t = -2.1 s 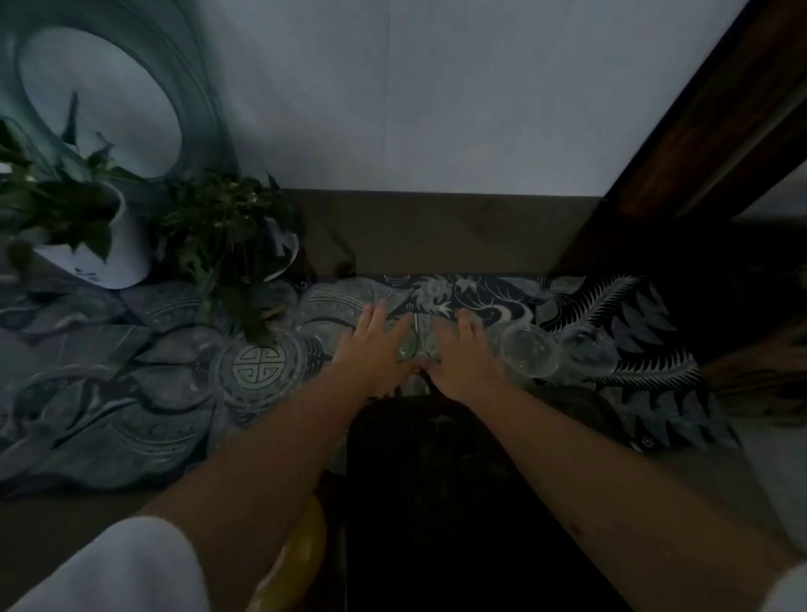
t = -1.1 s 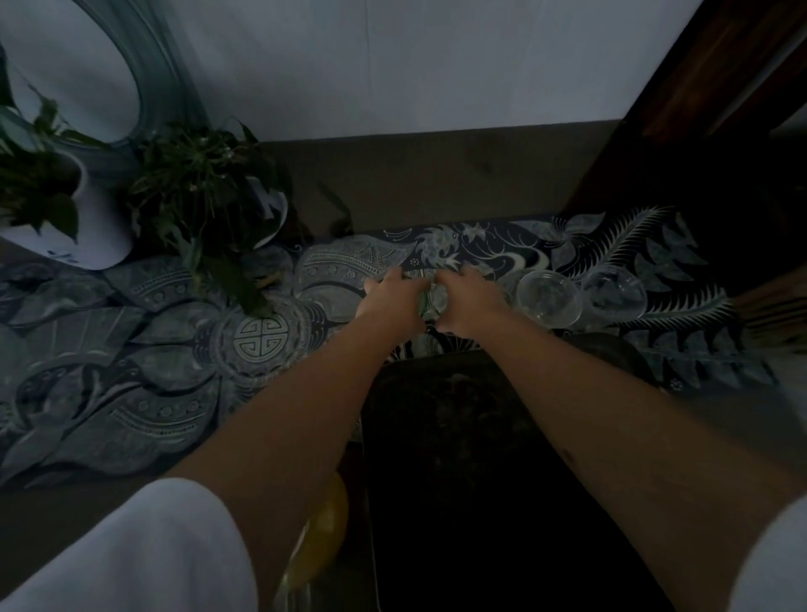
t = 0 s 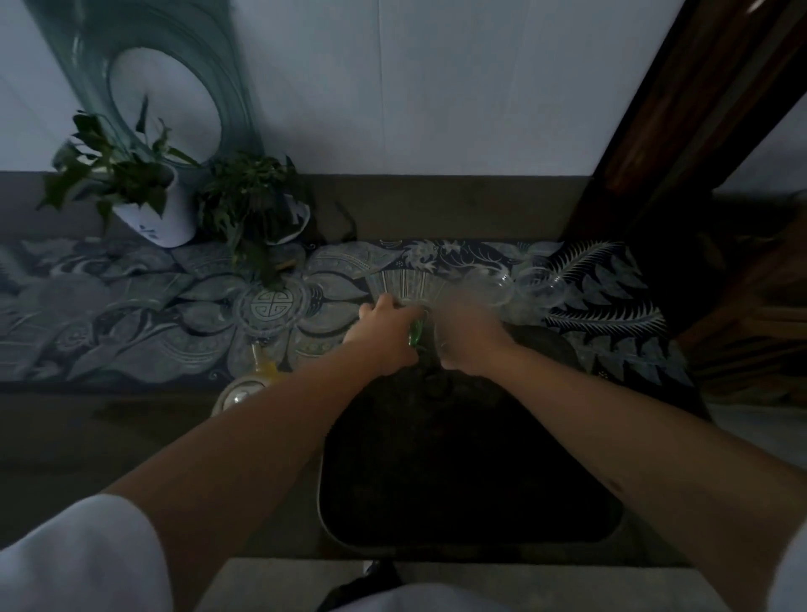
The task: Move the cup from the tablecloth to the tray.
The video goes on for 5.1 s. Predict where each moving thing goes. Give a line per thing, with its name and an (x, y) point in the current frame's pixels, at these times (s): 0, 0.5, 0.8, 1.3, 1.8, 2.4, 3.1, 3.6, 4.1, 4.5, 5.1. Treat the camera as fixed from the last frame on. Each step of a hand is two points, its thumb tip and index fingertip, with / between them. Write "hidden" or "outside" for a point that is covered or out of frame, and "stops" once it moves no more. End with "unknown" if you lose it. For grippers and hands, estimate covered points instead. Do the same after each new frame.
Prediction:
green glass cup: (412, 333) (455, 424) (462, 450) (460, 448) (443, 452) stops
clear swirled glass cup: (439, 333) (492, 425) (497, 445) (497, 443) (516, 448) stops
clear plastic cup: (485, 290) (485, 290) (485, 290) (485, 290) (485, 290) (485, 290) (502, 290) (502, 290) (479, 291) (444, 347) (444, 366)
clear plastic cup: (536, 290) (536, 290) (536, 290) (536, 290) (536, 290) (536, 290) (522, 291) (520, 290) (509, 291) (494, 344) (490, 362)
left hand: (410, 356)/(422, 311) (457, 451)/(464, 397) (464, 478)/(471, 423) (466, 483)/(456, 412) (468, 486)/(458, 405) (493, 374)/(469, 315) (496, 316)/(503, 263) (491, 319)/(506, 269) (471, 318)/(483, 260) (444, 382)/(451, 316) (446, 406)/(445, 333)
right hand: (443, 365)/(434, 321) (497, 461)/(481, 405) (503, 475)/(491, 418) (497, 478)/(504, 426) (488, 480)/(505, 415) (489, 392)/(522, 343) (514, 308)/(524, 260) (523, 312)/(525, 269) (510, 318)/(511, 267) (488, 374)/(483, 312) (485, 398)/(483, 331)

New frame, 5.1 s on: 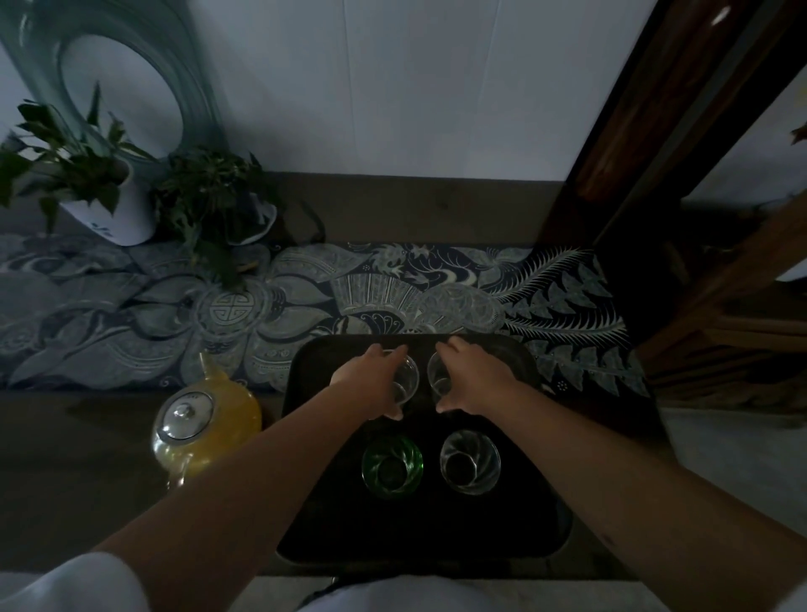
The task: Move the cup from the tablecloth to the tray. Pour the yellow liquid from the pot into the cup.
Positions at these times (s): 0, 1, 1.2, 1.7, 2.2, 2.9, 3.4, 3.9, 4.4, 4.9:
clear plastic cup: (398, 377) (382, 381) stops
glass teapot with metal lid: (206, 427) (206, 427) (206, 427) (206, 427) (206, 427) (214, 426) (212, 431) (221, 434) (220, 435) (224, 411)
left hand: (398, 419)/(401, 343) (413, 398)/(388, 333) (399, 392)/(369, 332) (308, 418)/(262, 375) (225, 461)/(187, 422) (178, 432)/(185, 390) (183, 438)/(188, 398) (195, 463)/(197, 402) (198, 462)/(193, 406) (200, 434)/(190, 378)
right hand: (438, 411)/(440, 342) (428, 399)/(447, 332) (422, 381)/(442, 322) (329, 406)/(336, 338) (256, 487)/(261, 428) (170, 478)/(170, 505) (194, 464)/(179, 499) (213, 470)/(196, 490) (217, 456)/(209, 484) (217, 431)/(215, 459)

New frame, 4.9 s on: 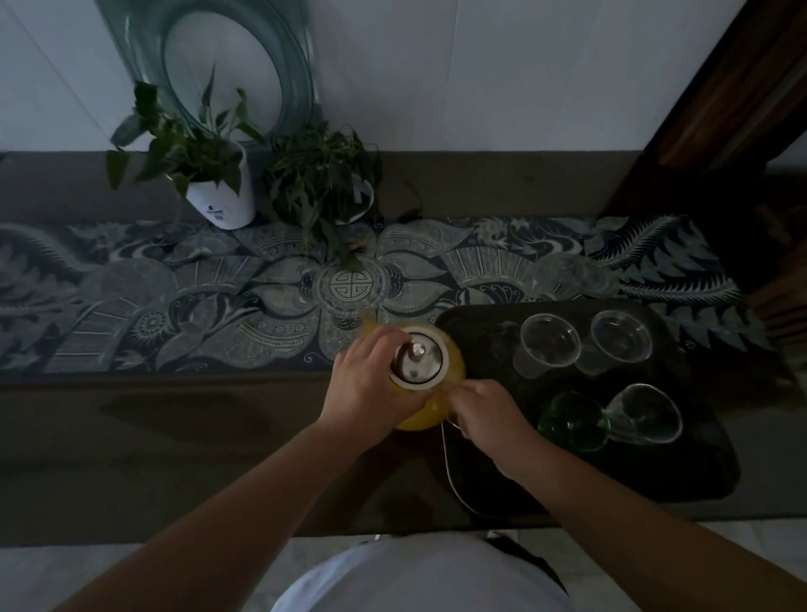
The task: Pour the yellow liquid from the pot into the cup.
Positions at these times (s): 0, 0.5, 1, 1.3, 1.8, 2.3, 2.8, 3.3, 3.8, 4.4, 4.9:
glass teapot with metal lid: (419, 375) (566, 357) (691, 354) (698, 359) (692, 364) (694, 365) (698, 371) (701, 374) (708, 379) (719, 382) (725, 384)
left hand: (436, 392)/(408, 341) (596, 364)/(556, 308) (710, 388)/(633, 313) (712, 410)/(634, 340) (708, 408)/(630, 349) (704, 404)/(632, 350) (701, 406)/(632, 354) (705, 408)/(632, 355) (711, 416)/(644, 359) (724, 418)/(652, 364) (730, 419)/(663, 365)
right hand: (445, 389)/(458, 413) (598, 353)/(639, 394) (735, 345)/(797, 375) (747, 347)/outside (739, 346)/(795, 363) (734, 339)/(794, 360) (735, 341)/(796, 366) (738, 342)/(795, 367) (747, 349)/(801, 375) (757, 347)/outside (762, 351)/outside

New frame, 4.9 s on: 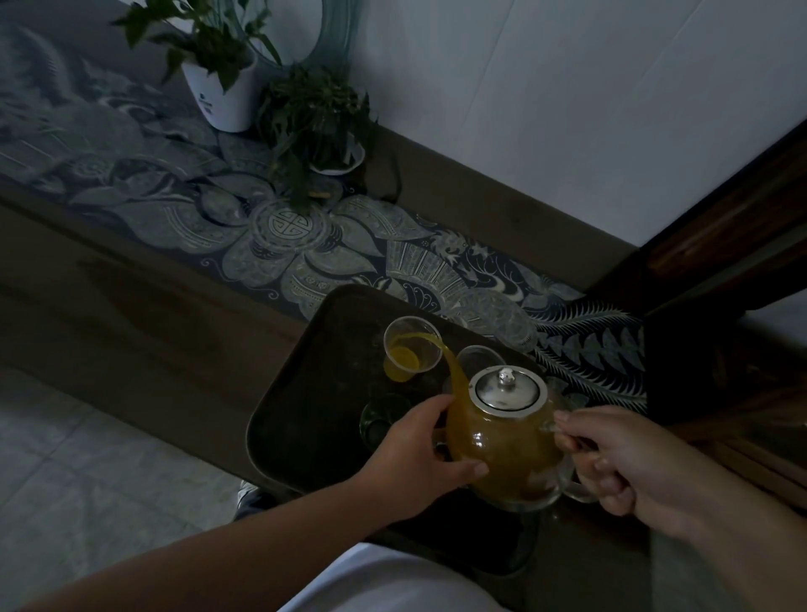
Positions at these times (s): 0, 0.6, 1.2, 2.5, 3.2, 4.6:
right hand: (548, 416)/(572, 453) (558, 428)/(571, 454) (560, 437)/(566, 450) (550, 419)/(561, 443) (552, 414)/(561, 441) (549, 409)/(553, 439)

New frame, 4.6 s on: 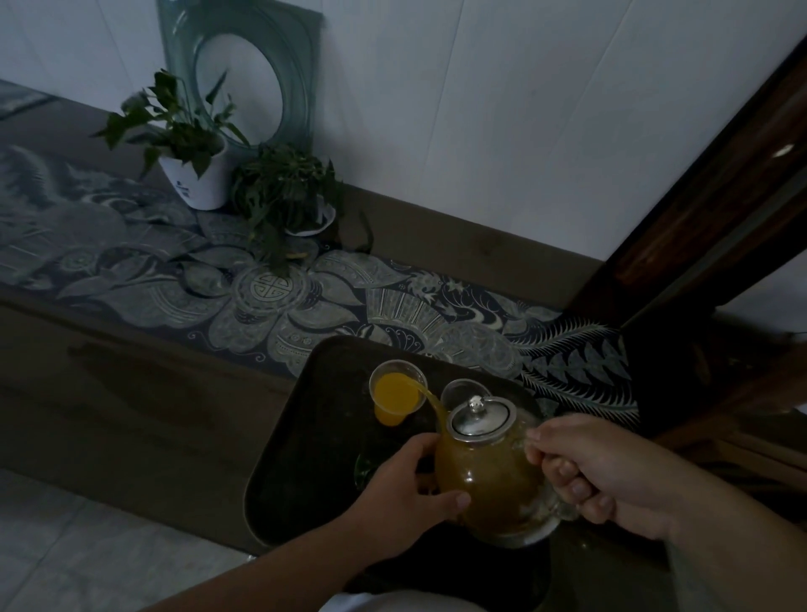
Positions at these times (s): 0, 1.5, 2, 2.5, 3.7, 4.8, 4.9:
glass teapot with metal lid: (497, 468) (531, 446) (568, 475) (562, 474) (569, 479) stops
left hand: (469, 497)/(455, 437) (510, 484)/(499, 400) (555, 513)/(527, 433) (549, 509)/(517, 438) (555, 514)/(525, 456) (549, 508)/(526, 454) (549, 511)/(526, 457)
right hand: (523, 434)/(530, 463) (588, 455)/(605, 491) (625, 472)/(641, 501) (610, 461)/(622, 483) (604, 451)/(614, 473) (598, 444)/(607, 464) (597, 445)/(605, 466)

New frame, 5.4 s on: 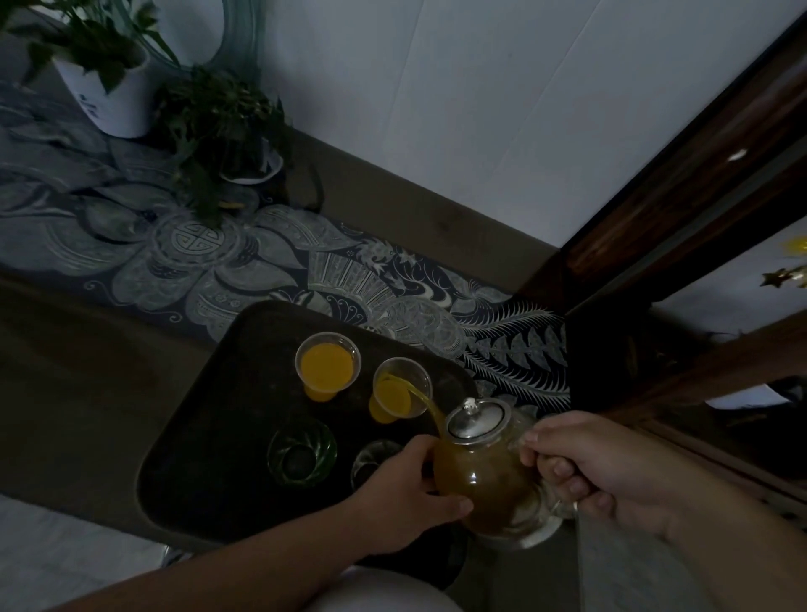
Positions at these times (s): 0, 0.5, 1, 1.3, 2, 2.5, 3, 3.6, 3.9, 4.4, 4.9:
glass teapot with metal lid: (493, 469) (494, 469) (493, 468) (493, 468) (494, 469) (496, 473) (498, 478) (481, 481) (474, 488) (477, 488) (486, 514)
left hand: (467, 502)/(454, 447) (469, 503)/(455, 449) (469, 502)/(453, 447) (471, 505)/(451, 448) (466, 497)/(448, 443) (469, 497)/(449, 443) (468, 499)/(450, 442) (452, 509)/(438, 445) (449, 516)/(437, 448) (451, 522)/(444, 449) (452, 554)/(452, 464)
right hand: (522, 440)/(524, 463) (520, 436)/(524, 460) (517, 429)/(521, 456) (514, 428)/(519, 457) (515, 425)/(518, 450) (518, 426)/(523, 453) (520, 430)/(524, 458) (516, 452)/(514, 477) (519, 476)/(522, 499) (522, 493)/(530, 523) (545, 536)/(549, 574)

